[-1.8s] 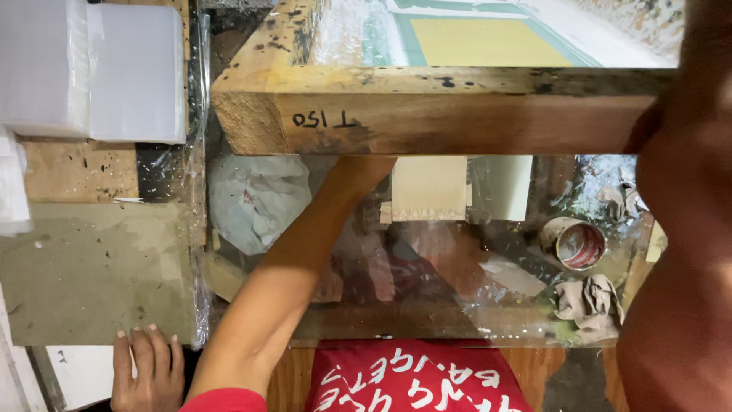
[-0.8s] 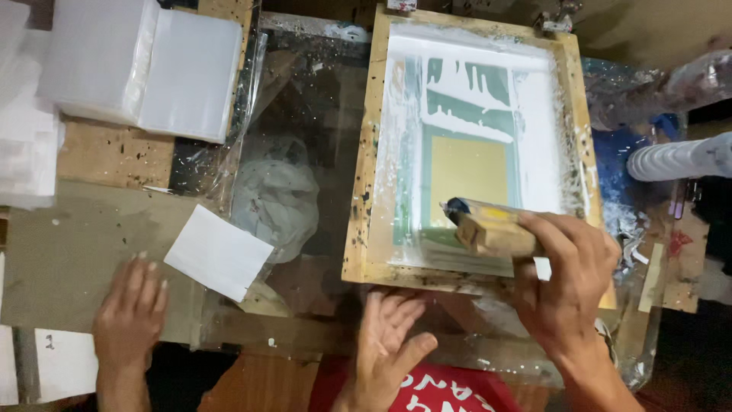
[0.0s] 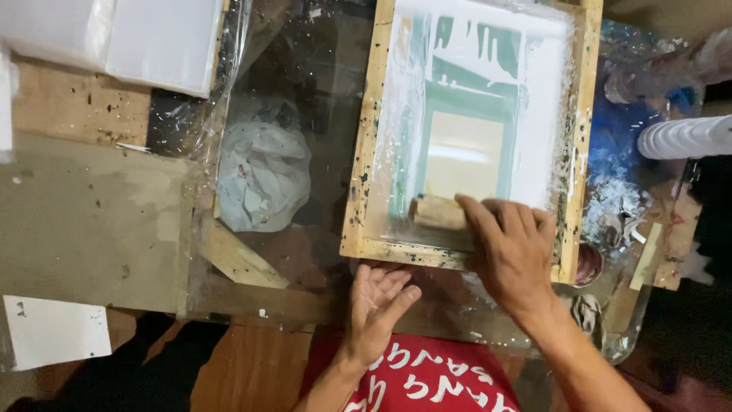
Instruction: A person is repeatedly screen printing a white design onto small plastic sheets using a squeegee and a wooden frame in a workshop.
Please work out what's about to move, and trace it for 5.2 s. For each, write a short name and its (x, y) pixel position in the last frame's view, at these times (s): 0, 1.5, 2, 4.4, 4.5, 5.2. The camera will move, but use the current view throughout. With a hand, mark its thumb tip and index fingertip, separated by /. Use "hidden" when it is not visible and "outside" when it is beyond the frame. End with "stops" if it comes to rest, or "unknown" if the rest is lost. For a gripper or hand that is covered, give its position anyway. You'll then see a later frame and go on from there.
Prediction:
wooden screen printing frame: (471, 132) (462, 129) (462, 133) hidden hidden (507, 81)
wooden squeegee: (457, 215) (441, 199) (452, 115) hidden hidden hidden
left hand: (414, 296)/(386, 286) (404, 261)/(389, 256) (401, 262)/(388, 261) (424, 121)/(418, 128) (426, 133)/(414, 129) (381, 92)/(409, 96)
right hand: (477, 220)/(466, 193) (459, 218)/(441, 184) (466, 134)/(461, 97) unknown

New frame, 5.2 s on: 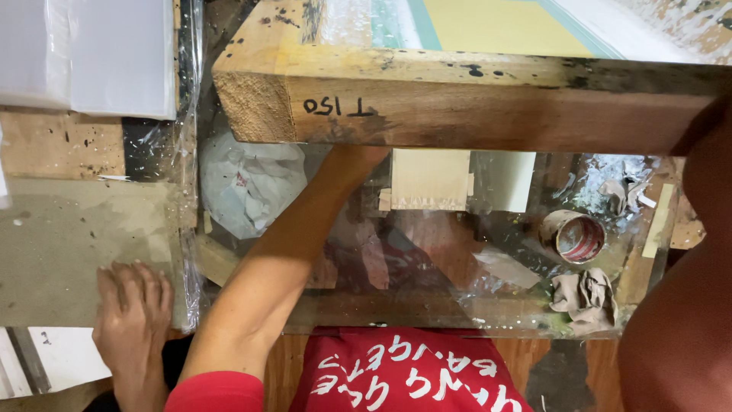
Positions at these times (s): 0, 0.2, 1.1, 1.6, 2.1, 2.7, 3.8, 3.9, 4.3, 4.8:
wooden screen printing frame: (492, 51) (491, 56) (490, 66) (478, 79) (447, 112) (441, 109) (442, 114) (443, 113) (439, 106) (436, 115)
wooden squeegee: hidden hidden hidden hidden (507, 187) (424, 12) (428, 85) (423, 39) (423, 187) (415, 154)
white-printed plastic sheet: hidden hidden hidden (182, 203) (128, 245) (128, 245) hidden hidden hidden hidden
left hand: (351, 85)/(378, 86) (329, 95)/(377, 68) (362, 150)/(368, 145) (98, 246)/(87, 237) (406, 305)/(387, 265) (409, 292)/(384, 284) (411, 286)/(386, 277) (408, 282)/(383, 278) (397, 261)/(386, 261) (397, 255)/(388, 248)
right hand: (711, 143)/(715, 123) (720, 154)/(713, 135) (659, 159)/(657, 135) unknown

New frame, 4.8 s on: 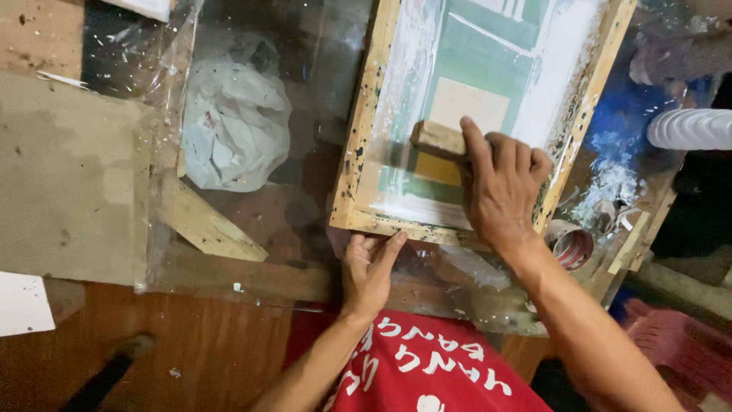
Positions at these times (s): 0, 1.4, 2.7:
wooden screen printing frame: (480, 103) (480, 100) (536, 33)
left hand: (405, 243)/(392, 233) (404, 244)/(392, 242) (433, 60)/(429, 78)
right hand: (466, 162)/(468, 127) (463, 154)/(470, 116) (703, 175)/(716, 158)

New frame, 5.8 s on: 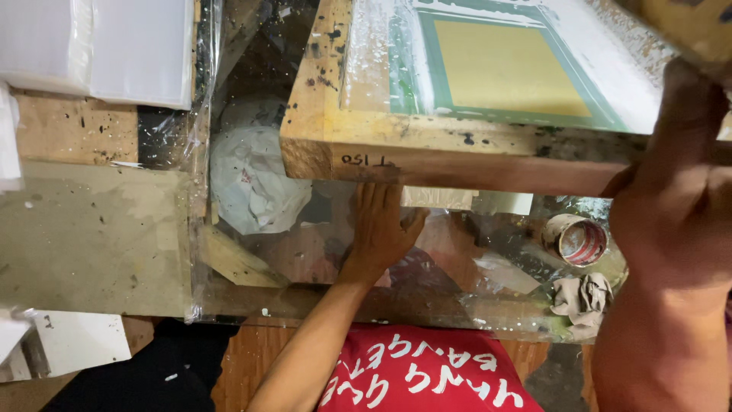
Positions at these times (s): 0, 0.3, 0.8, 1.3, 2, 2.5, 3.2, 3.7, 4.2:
wooden screen printing frame: (498, 74) (480, 95) (455, 116) (451, 127) (452, 120) (450, 124) stops
wooden squeegee: (692, 29) (530, 189) (443, 30) (442, 219) (442, 63) (428, 198) (421, 90) (421, 161) (430, 149)
left hand: (428, 216)/(406, 189) (431, 314)/(373, 259) (414, 306)/(382, 288) (409, 297)/(385, 278) (408, 287)/(382, 280) (397, 259)/(388, 254) stops
right hand: (682, 143)/(693, 82) (572, 228)/(581, 175) (474, 56)/(454, 29) (471, 225)/(450, 203) (467, 84)/(450, 56) (451, 215)/(428, 180) (447, 124)/(426, 77) (445, 192)/(423, 150) (445, 167)/(431, 133)

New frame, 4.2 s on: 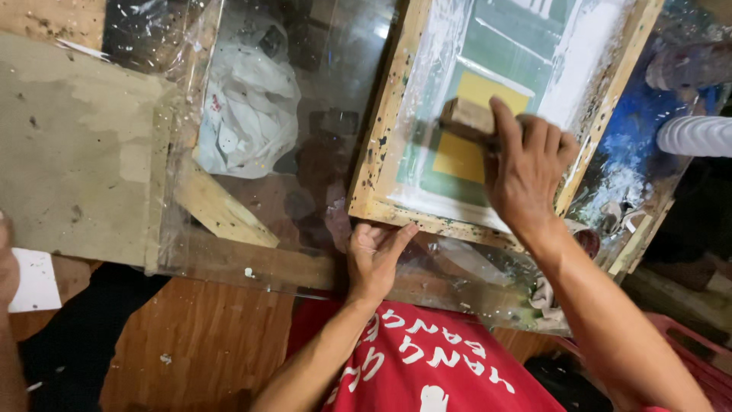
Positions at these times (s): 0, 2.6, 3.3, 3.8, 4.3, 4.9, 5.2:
wooden screen printing frame: (503, 97) hidden (625, 93) (506, 97) (526, 90) (526, 94) (525, 97)
wooden squeegee: (484, 122) hidden (621, 220) outside (525, 103) (497, 184) (555, 18)
left hand: (418, 234)/(401, 230) (382, 130)/(388, 89) (67, 182)/(66, 181) (414, 267)/(382, 239) (427, 271)/(399, 256) (431, 265)/(403, 254) (429, 258)/(403, 253)

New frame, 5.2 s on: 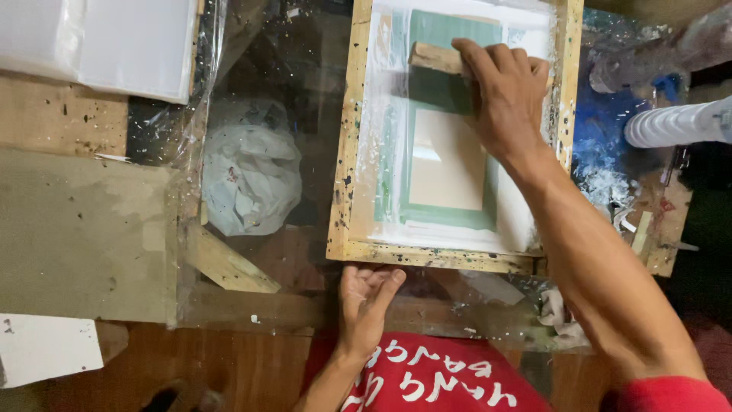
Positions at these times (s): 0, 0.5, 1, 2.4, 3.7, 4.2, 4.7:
wooden screen printing frame: (455, 126) (451, 129) (449, 131) (447, 138) hidden (481, 73) hidden
wooden squeegee: (453, 62) (432, 203) (438, 91) (434, 129) hidden hidden hidden
left hand: (399, 281)/(377, 280) (391, 264)/(378, 255) (393, 259)/(381, 258) (392, 263)/(383, 257) (348, 93)/(404, 102) (401, 112)/(425, 112) (349, 151)/(345, 127)
right hand: (471, 80)/(459, 53) (447, 222)/(432, 185) (461, 113)/(444, 74) (450, 144)/(442, 112) unknown

